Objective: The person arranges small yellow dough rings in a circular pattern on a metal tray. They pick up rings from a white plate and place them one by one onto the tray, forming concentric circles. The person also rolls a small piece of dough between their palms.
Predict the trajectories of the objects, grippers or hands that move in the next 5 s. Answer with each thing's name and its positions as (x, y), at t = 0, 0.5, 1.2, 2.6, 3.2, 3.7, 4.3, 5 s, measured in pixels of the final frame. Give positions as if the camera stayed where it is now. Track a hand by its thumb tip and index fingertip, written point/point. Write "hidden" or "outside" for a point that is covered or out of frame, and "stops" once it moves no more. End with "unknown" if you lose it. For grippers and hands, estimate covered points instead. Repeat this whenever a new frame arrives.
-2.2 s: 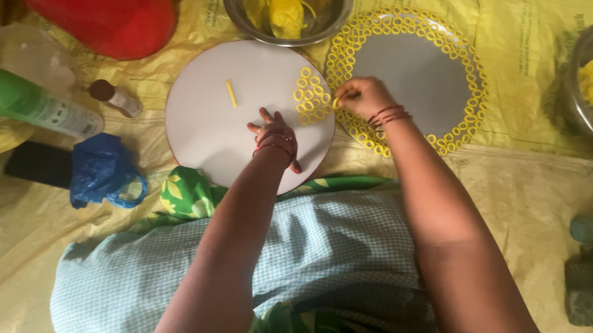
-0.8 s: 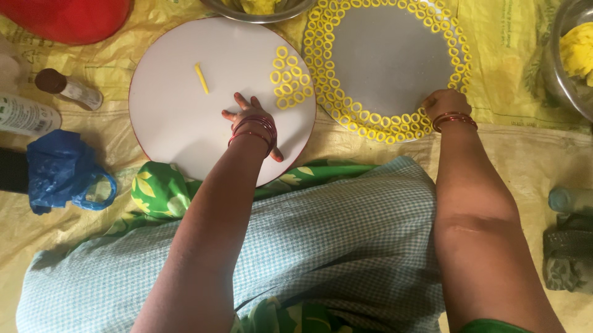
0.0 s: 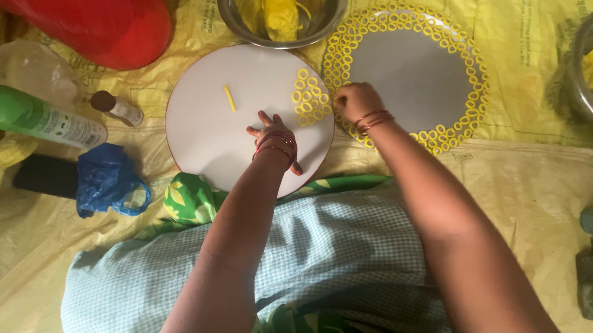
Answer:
small yellow dough ring: hidden (326, 109) (344, 100) (458, 118) hidden hidden hidden hidden
small yellow dough ring: hidden hidden hidden (320, 117) (320, 117) (316, 118) (373, 95) (351, 101)
right hand: (336, 103)/(338, 101) (330, 104)/(332, 102) (346, 94)/(348, 94) (459, 117)/(457, 116) (392, 97)/(386, 94) (319, 113)/(320, 111) (369, 94)/(374, 93) (353, 105)/(350, 103)

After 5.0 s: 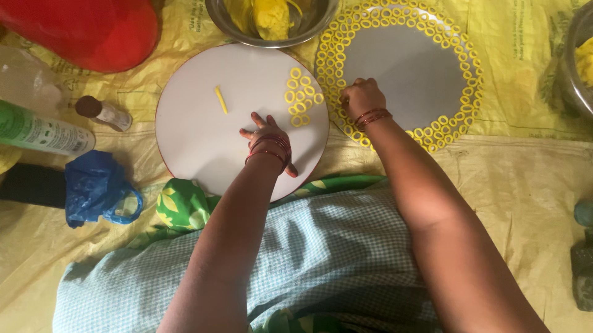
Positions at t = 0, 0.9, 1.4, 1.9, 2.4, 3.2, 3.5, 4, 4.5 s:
small yellow dough ring: (344, 98) (414, 92) (448, 110) (454, 114) (454, 114) hidden hidden hidden hidden
small yellow dough ring: (319, 98) (319, 98) (319, 98) (319, 98) (319, 98) (319, 98) (321, 102) (367, 81) (460, 107)
right hand: (346, 102)/(343, 100) (417, 95)/(419, 91) (455, 111)/(457, 112) (463, 118)/(459, 118) (469, 113)/(468, 110) (323, 96)/(332, 96) (320, 101)/(334, 100) (367, 79)/(376, 80) (458, 108)/(467, 110)

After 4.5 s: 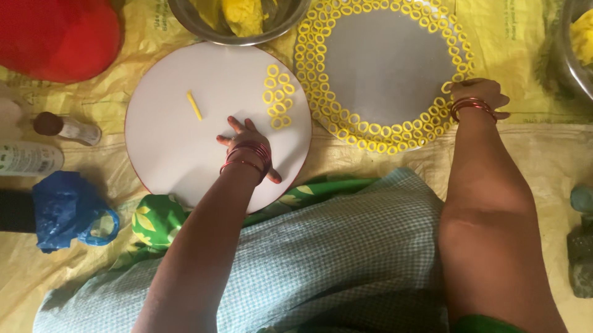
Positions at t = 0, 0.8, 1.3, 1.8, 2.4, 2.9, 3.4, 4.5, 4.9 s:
small yellow dough ring: (280, 108) (280, 108) (280, 108) (280, 108) (280, 108) (284, 99) (288, 90) (405, 68) (406, 67)
left hand: (278, 187)/(254, 134) (278, 189)/(252, 134) (278, 189)/(252, 133) (283, 187)/(253, 125) (283, 187)/(257, 126) (282, 185)/(258, 128) (282, 189)/(259, 137) (251, 119)/(237, 92) (251, 119)/(235, 92)
right hand: (448, 88)/(457, 89) (452, 93)/(460, 96) (479, 74)/(476, 85) (459, 91)/(454, 87) (287, 100)/(287, 97) (285, 106)/(284, 104) (281, 95)/(284, 94) (417, 73)/(416, 68) (386, 87)/(394, 80)

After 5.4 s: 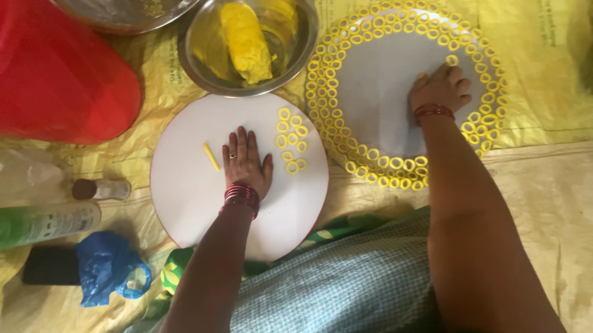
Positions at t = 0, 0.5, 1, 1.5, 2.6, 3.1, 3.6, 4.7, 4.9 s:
small yellow dough ring: (284, 114) (284, 114) (284, 114) (283, 116) (302, 95) (446, 72) (447, 77) (460, 75) (460, 75)
right hand: (422, 75)/(449, 65) (426, 77)/(454, 68) (409, 78)/(425, 72) (290, 115)/(281, 108) (312, 91)/(313, 87) (453, 72)/(450, 71) (407, 87)/(424, 86) (416, 86)/(426, 77) (418, 84)/(430, 74)

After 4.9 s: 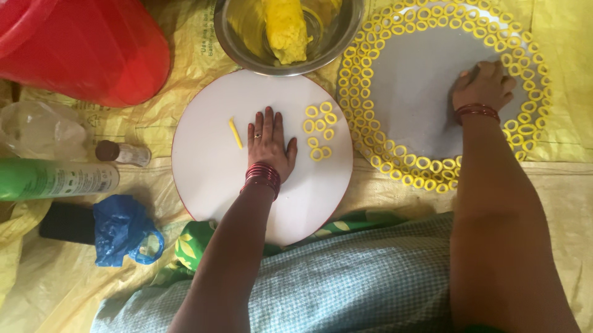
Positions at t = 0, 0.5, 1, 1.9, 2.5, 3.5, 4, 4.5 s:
small yellow dough ring: (326, 107) (326, 107) (326, 107) (326, 107) (325, 101) (497, 78) (514, 79) (522, 75)
right hand: (464, 76)/(479, 65) (481, 78)/(495, 69) (483, 78)/(496, 76) (334, 94)/(331, 89) (331, 97)/(331, 92) (441, 78)/(468, 74) (467, 76)/(488, 78) (482, 74)/(496, 75)

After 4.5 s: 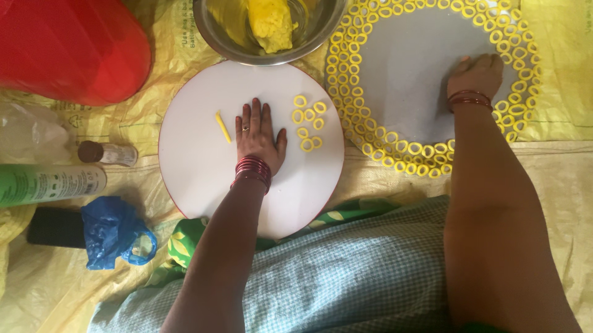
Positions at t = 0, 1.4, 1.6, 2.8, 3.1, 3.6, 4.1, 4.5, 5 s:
small yellow dough ring: (300, 102) (300, 102) (296, 98) (493, 62) (488, 68) (499, 67) (516, 66) (517, 66) hidden
right hand: (467, 58)/(481, 59) (309, 82)/(307, 76) (299, 90)/(290, 84) (479, 88)/(492, 84) (431, 66)/(451, 67) (450, 61)/(474, 69) (469, 62)/(484, 81) (466, 63)/(493, 70) (336, 71)/(332, 70)

